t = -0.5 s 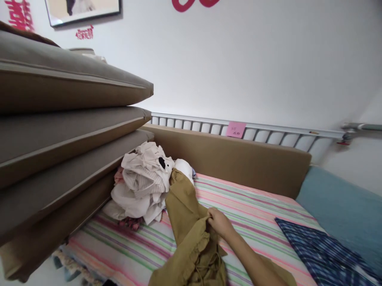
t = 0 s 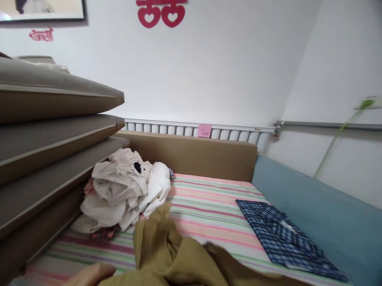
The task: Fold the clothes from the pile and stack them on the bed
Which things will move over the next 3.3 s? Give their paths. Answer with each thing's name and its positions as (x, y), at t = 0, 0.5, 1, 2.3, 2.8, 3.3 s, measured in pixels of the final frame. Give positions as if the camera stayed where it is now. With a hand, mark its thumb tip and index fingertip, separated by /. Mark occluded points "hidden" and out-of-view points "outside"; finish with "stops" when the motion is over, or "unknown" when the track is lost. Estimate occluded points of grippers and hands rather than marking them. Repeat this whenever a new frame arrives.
olive green blouse: (181, 243) (212, 262) (213, 129) hidden hidden (202, 219)

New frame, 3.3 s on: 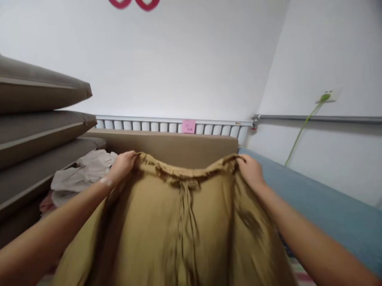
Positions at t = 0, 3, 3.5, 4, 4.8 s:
olive green blouse: (182, 226) (180, 247) (183, 260) (177, 270) (159, 267)
left hand: (134, 157)/(134, 158) (170, 277)/(173, 255) (170, 280)/(173, 258) (166, 268)/(169, 247) (154, 179)/(155, 180)
right hand: (234, 155)/(233, 155) (275, 192)/(272, 192) (186, 161)/(187, 152) outside outside

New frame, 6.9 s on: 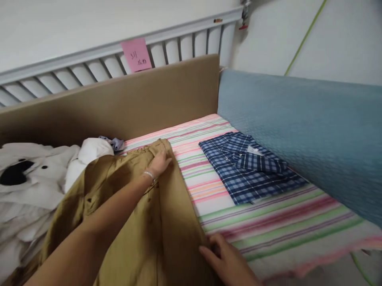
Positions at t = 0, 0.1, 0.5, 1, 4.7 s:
olive green blouse: (140, 222) (136, 231) (139, 245) (137, 254) (144, 211)
left hand: (169, 160)/(168, 153) (168, 173)/(168, 162) outside outside unknown
right hand: (203, 246)/(207, 248) (203, 251)/(208, 252) outside outside (156, 157)/(160, 149)

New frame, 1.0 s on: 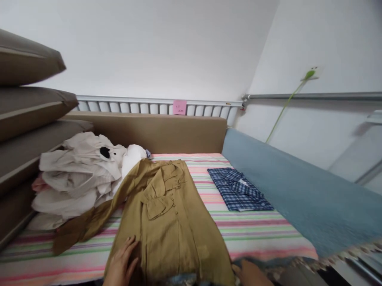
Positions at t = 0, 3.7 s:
olive green blouse: (167, 218) (160, 205)
right hand: (228, 258)/(230, 265) (177, 169)/(180, 165)

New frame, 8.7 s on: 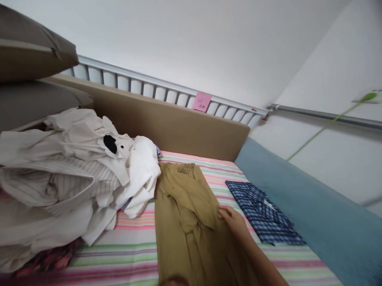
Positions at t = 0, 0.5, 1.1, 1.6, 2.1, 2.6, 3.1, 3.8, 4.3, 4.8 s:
olive green blouse: (191, 226) (201, 246) (200, 240) (199, 239) (212, 257) (202, 249) (203, 252) (210, 271) outside outside

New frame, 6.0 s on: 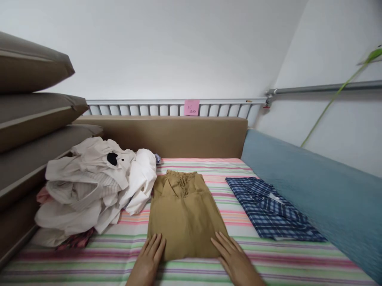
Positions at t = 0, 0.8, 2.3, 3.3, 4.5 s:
olive green blouse: (184, 216) (186, 257) (177, 240) (180, 246) (219, 205)
left hand: (151, 256)/(166, 239) outside (135, 244)/(140, 244) (174, 240)/(172, 222) (186, 180)/(187, 182)

